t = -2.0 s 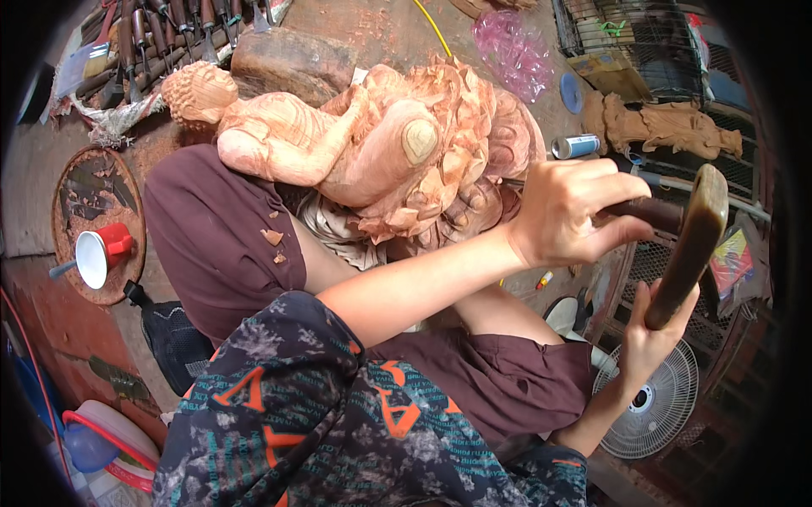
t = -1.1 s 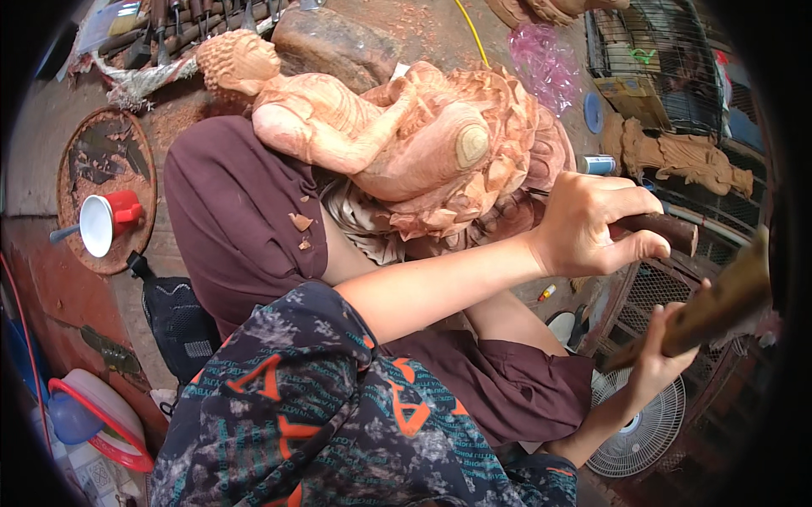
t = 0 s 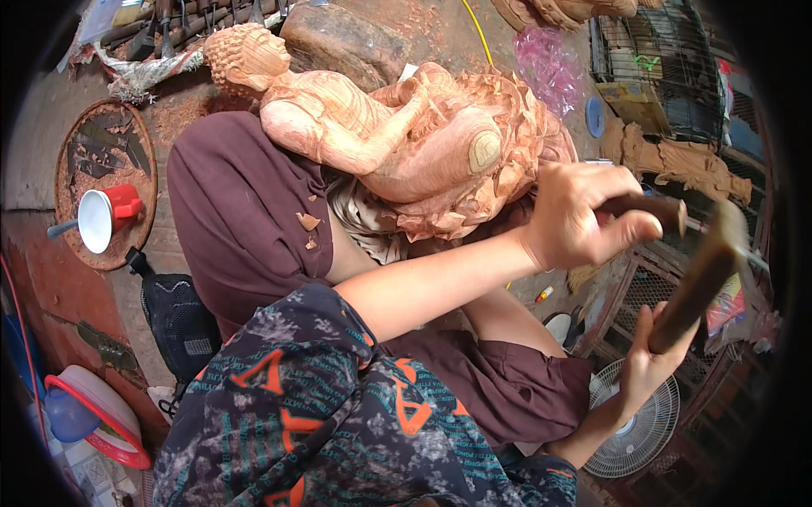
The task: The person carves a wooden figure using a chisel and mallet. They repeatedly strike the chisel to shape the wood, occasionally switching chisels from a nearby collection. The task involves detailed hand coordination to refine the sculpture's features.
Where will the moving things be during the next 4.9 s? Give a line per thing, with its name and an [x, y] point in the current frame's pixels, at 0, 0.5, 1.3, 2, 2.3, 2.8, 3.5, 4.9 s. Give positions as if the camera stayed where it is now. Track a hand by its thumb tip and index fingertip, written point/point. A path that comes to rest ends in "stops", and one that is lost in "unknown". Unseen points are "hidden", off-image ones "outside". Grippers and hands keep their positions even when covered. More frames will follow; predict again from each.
flat wooden mallet with holes: [695, 285] [689, 349] [692, 315] [683, 366] [672, 350] [676, 319] [683, 361] [593, 253]
narrow chisel with dark wooden handle: [612, 205] [622, 213] [615, 197] [619, 272] [613, 273] [619, 243] [623, 225] outside
left hand: [663, 237]/[633, 205] [673, 244]/[638, 213] [664, 218]/[639, 189] [634, 323]/[627, 274] [630, 327]/[626, 271] [649, 293]/[630, 243] [665, 271]/[631, 230] outside
right hand: [653, 309]/[687, 286] [682, 325]/[716, 301] [650, 310]/[685, 280] [649, 339]/[694, 328] [628, 347]/[657, 338] [643, 337]/[684, 320] [659, 337]/[694, 320] [567, 310]/[588, 263]

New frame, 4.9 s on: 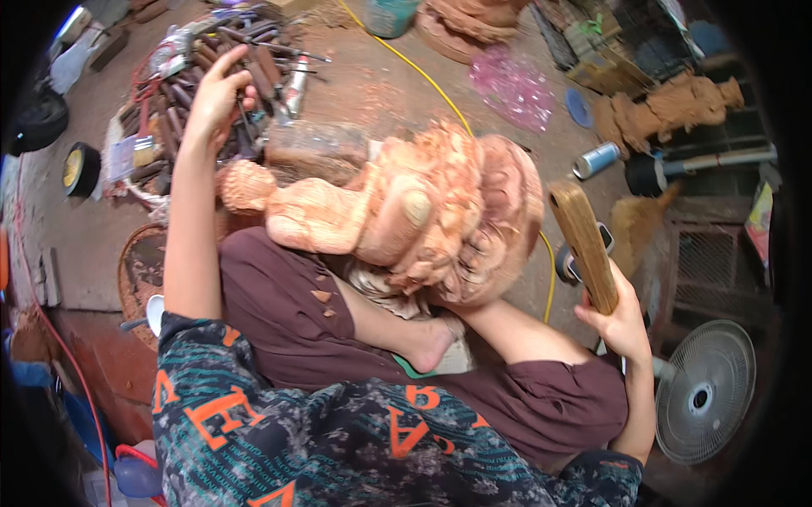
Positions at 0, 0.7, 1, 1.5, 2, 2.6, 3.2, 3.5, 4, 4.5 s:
flat wooden mallet with holes: [587, 251] [581, 256] [576, 262] [569, 265] [565, 273] [562, 278] [573, 267] [598, 246] [629, 227] [676, 175]
wide gouge with brown wooden handle: hidden hidden hidden hidden hidden [159, 166] [138, 153] [436, 130] [521, 131] [520, 139]
left hand: [250, 74]/[246, 48] [261, 82]/[253, 69] [248, 82]/[252, 86] [242, 106]/[238, 107] [175, 125]/[163, 116] [171, 144]/[166, 141] [126, 118]/[134, 93] [458, 10]/outside [554, 78]/[549, 81] [566, 82]/[554, 83]
right hand: [580, 315]/[586, 262] [578, 317]/[581, 265] [577, 323]/[577, 272] [577, 322]/[575, 270] [574, 323]/[572, 275] [574, 327]/[571, 279] [578, 325]/[586, 271] [586, 310]/[603, 257] [597, 284]/[616, 250] [649, 159]/[649, 153]

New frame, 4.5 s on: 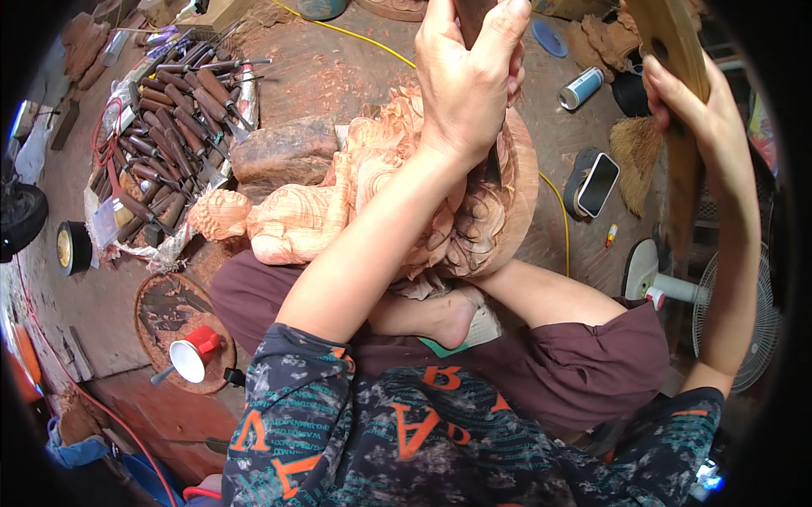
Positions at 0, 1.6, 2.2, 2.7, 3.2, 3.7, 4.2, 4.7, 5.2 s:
flat wooden mallet with holes: [679, 89] [700, 72] [658, 67] [675, 61] [691, 82] [686, 96] [693, 107] [674, 168] [688, 233]
wide gouge with brown wooden handle: [485, 82] [498, 90] [489, 93] [460, 85] [493, 98] [472, 90] [526, 103] [597, 264] [569, 295]
left hand: [518, 1]/[505, 7] [507, 0]/[495, 8] outside/[493, 8] outside [481, 0]/[478, 3] [456, 0]/outside [553, 23]/[545, 29] [647, 343]/[668, 321] [629, 354]/[612, 336]
right hand: [645, 74]/[642, 66] [665, 101]/[653, 47] [658, 95]/[637, 29] [664, 97]/[634, 23] [670, 98]/[632, 20] [680, 126]/[660, 51] [678, 142]/[666, 65] [658, 245]/[681, 186] [652, 269]/[678, 240]

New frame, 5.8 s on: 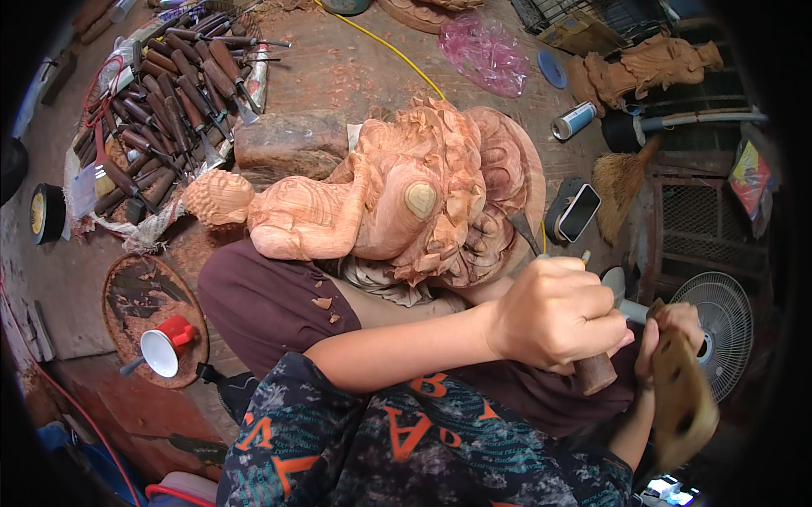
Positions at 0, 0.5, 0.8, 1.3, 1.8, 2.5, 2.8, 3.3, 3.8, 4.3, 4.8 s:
flat wooden mallet with holes: [678, 387] [659, 416] [631, 399] [627, 397] [641, 423] [622, 437] [590, 403] [594, 420] [594, 423] [583, 421] [589, 407]
wide gouge with brown wooden handle: [561, 298] [558, 295] [553, 290] [543, 284] [530, 296] [518, 292] [513, 290] [512, 299] [508, 296] [499, 293] [519, 316]
left hand: [621, 340]/[596, 329] [622, 338]/[596, 328] [616, 327]/[590, 322] [599, 329]/[572, 322] [596, 325]/[567, 319] [571, 337]/[545, 325] [562, 337]/[531, 325] [563, 346]/[533, 332] [563, 334]/[531, 324] [548, 325]/[519, 321] [567, 359]/[546, 343]
right hand: [650, 319]/[674, 316] [649, 337]/[673, 341] [648, 331]/[669, 335] [648, 336]/[667, 340] [649, 337]/[666, 343] [645, 340]/[660, 351] [641, 331]/[653, 339] [632, 329]/[647, 338] [637, 329]/[651, 341] [629, 327]/[640, 325] [634, 322]/[649, 327]

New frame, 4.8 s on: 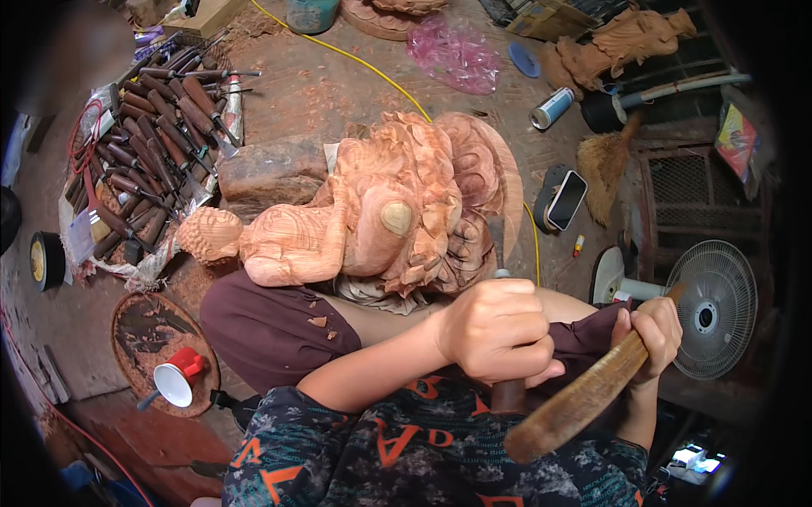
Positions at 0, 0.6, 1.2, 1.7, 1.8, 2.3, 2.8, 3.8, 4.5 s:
flat wooden mallet with holes: [586, 395] [598, 380] [628, 403] [615, 245] [611, 232] [617, 233] [672, 172] [550, 124] [551, 62]
wide gouge with brown wooden handle: [504, 317] [519, 303] [515, 295] [462, 226] [453, 221] [450, 225] [441, 193] [433, 197] [470, 203]
left hand: [556, 353]/[533, 340] [577, 325]/[540, 319] [575, 321]/[535, 316] [454, 224]/[484, 210] [406, 187]/[463, 192] [398, 188]/[459, 200] [440, 136]/[464, 169] [395, 128]/[455, 165] [475, 141]/[485, 169]
right hand: [624, 307]/[637, 312] [634, 304]/[648, 307] [633, 312]/[650, 319] [604, 289]/[622, 265] [602, 286]/[619, 261] [606, 289]/[623, 261] [637, 195]/[658, 132] [645, 192]/[648, 127] [664, 213]/[673, 154]

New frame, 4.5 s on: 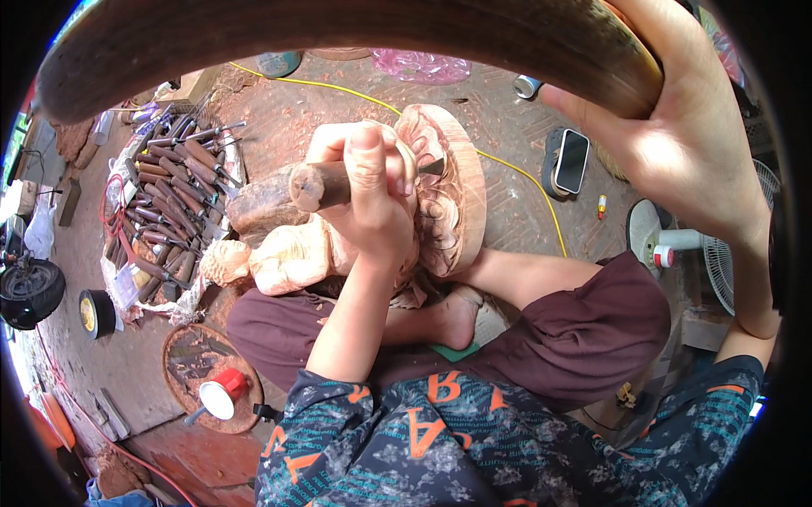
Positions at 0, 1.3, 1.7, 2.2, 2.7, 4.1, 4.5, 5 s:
flat wooden mallet with holes: [368, 32] [481, 131] [391, 128] [421, 125] [653, 306] [694, 314] [683, 297] [663, 338]
wide gouge with brown wooden handle: [362, 177] hidden hidden hidden [498, 266] [504, 239] [504, 253] [477, 258]
left hand: [336, 127]/[375, 145] [356, 147]/[365, 140] [348, 165]/[377, 171] [388, 157]/[386, 143] [565, 295]/[533, 288] [581, 239]/[529, 250] [563, 255]/[538, 263] [537, 260]/[492, 267]
right hand: [596, 111]/[553, 36] [588, 124]/[532, 48] [572, 147]/[508, 49] [593, 128]/[508, 52] [639, 244]/[669, 210] [644, 236]/[665, 227] [635, 235]/[649, 220] [622, 240]/[643, 226]

